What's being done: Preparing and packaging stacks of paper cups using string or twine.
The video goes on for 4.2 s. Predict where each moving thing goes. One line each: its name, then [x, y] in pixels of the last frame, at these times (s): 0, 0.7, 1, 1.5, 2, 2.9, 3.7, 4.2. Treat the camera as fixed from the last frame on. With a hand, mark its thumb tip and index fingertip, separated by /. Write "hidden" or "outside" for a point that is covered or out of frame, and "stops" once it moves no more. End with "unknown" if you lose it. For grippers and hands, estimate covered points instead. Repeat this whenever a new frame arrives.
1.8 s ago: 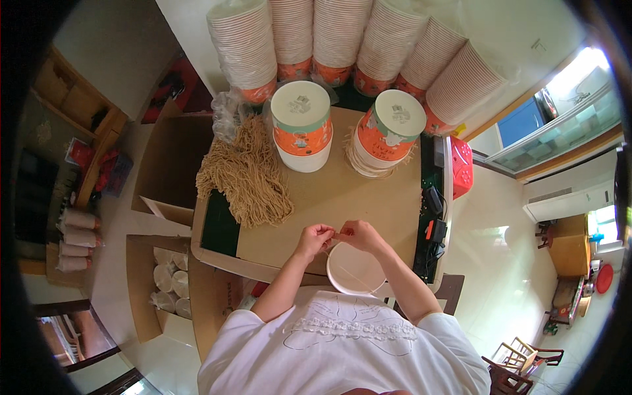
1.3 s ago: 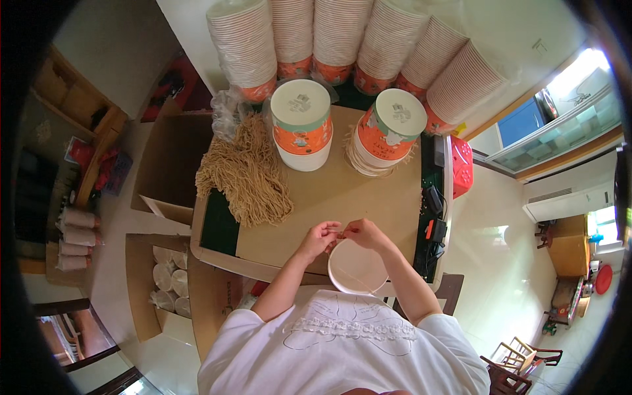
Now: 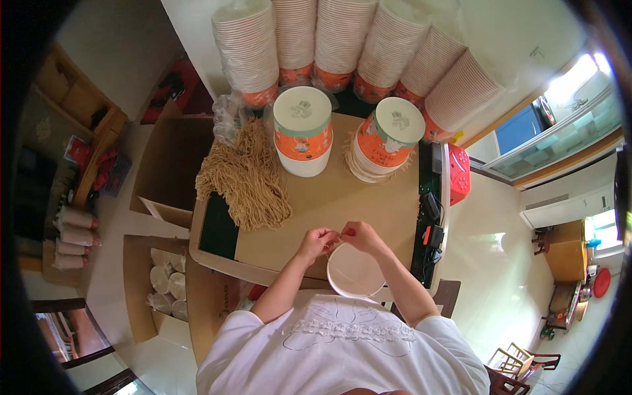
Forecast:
piece of tan twine: [338, 237] [338, 234] [341, 236] [339, 236] [338, 236] [346, 237] stops
right hand: [342, 237]/[345, 235] [345, 235]/[346, 232] [345, 235]/[346, 233] [344, 235]/[346, 233] [345, 234]/[346, 233] [352, 234]/[351, 237] [350, 233]/[351, 238] [353, 240]/[357, 243]

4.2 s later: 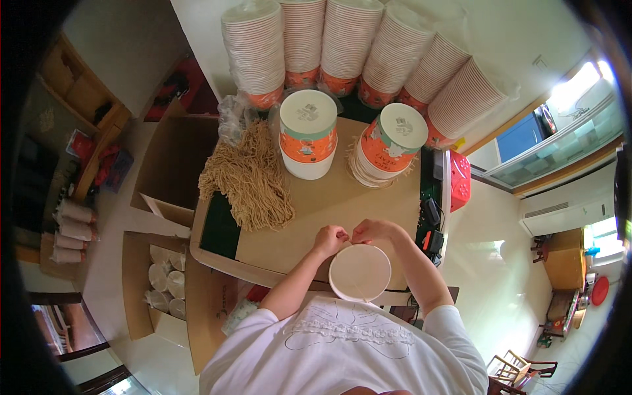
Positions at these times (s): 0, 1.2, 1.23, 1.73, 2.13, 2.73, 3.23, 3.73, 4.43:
orange and white paper bucket: [359, 272] [350, 242] [348, 242] [344, 258] [376, 231] [421, 137] [413, 135] [406, 134] [399, 137]
piece of tan twine: [352, 241] [379, 230] [379, 231] [372, 237] [376, 222] [438, 165] [425, 160] [415, 156] [412, 156]
left hand: [347, 237]/[345, 236] [306, 228]/[306, 225] [305, 227]/[306, 224] [334, 234]/[333, 230] [347, 241]/[360, 224] [336, 224]/[335, 207] [330, 222]/[329, 208] stops
right hand: [354, 243]/[358, 246] [380, 221]/[381, 223] [380, 221]/[380, 223] [369, 240]/[365, 236] [410, 233]/[408, 215] [467, 164]/[466, 157] unknown

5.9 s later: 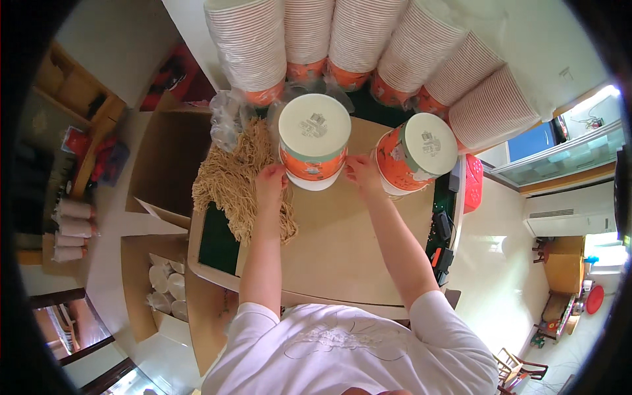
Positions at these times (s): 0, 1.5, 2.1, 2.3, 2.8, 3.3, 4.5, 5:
orange and white paper bucket: [314, 137] [245, 128] [274, 242] [338, 263] [356, 250] stops
piece of tan twine: hidden hidden hidden hidden hidden [311, 293] [338, 294] [350, 288]
left hand: [282, 167]/[284, 167] [238, 128]/[225, 105] [235, 238]/[236, 228] [303, 249]/[305, 245] [275, 242]/[270, 244] [269, 248]/[266, 248] [335, 295]/[334, 292] [308, 251]/[308, 245]
right hand: [348, 158]/[345, 159] [349, 208]/[347, 203] [361, 267]/[358, 258] [363, 262]/[368, 246] [391, 256]/[399, 243] [366, 320]/[360, 315] [346, 298]/[346, 295] [329, 257]/[331, 253]

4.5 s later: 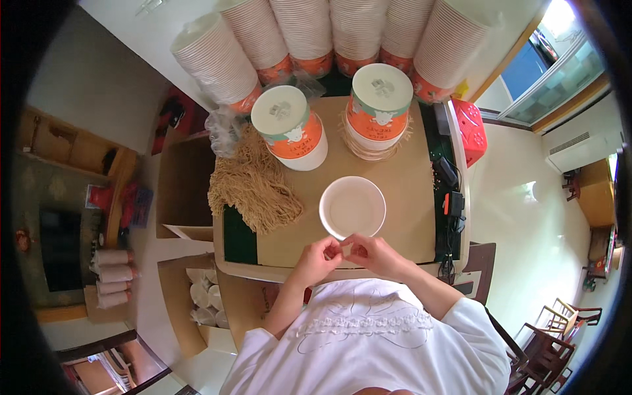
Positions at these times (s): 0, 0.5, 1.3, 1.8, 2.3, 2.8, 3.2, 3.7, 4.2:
piece of tan twine: [343, 253] [363, 251] [365, 251] [366, 252] [366, 252] [368, 254] stops
left hand: [341, 255]/[339, 252] [317, 224]/[315, 219] [328, 233]/[328, 223] [329, 231]/[330, 226] [327, 228]/[329, 228] [327, 222]/[329, 232] [320, 218]/[323, 228] [320, 226]/[318, 221] [320, 226]/[318, 219]
right hand: [350, 255]/[350, 252] [334, 223]/[336, 220] [332, 228]/[331, 229] [336, 228]/[337, 230] [336, 230]/[335, 226] [334, 228]/[335, 225] [330, 222]/[333, 219] stops

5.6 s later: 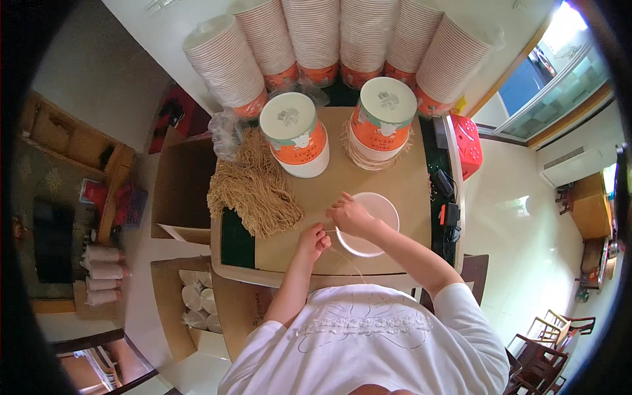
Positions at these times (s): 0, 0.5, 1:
orange and white paper bucket: [367, 224] [370, 251] [367, 254]
piece of tan twine: [344, 258] [344, 222] [352, 218]
left hand: [320, 224]/[321, 228] [343, 212]/[343, 213] [348, 218]/[349, 217]
right hand: [336, 221]/[332, 217] [348, 218]/[349, 216] [355, 205]/[356, 208]

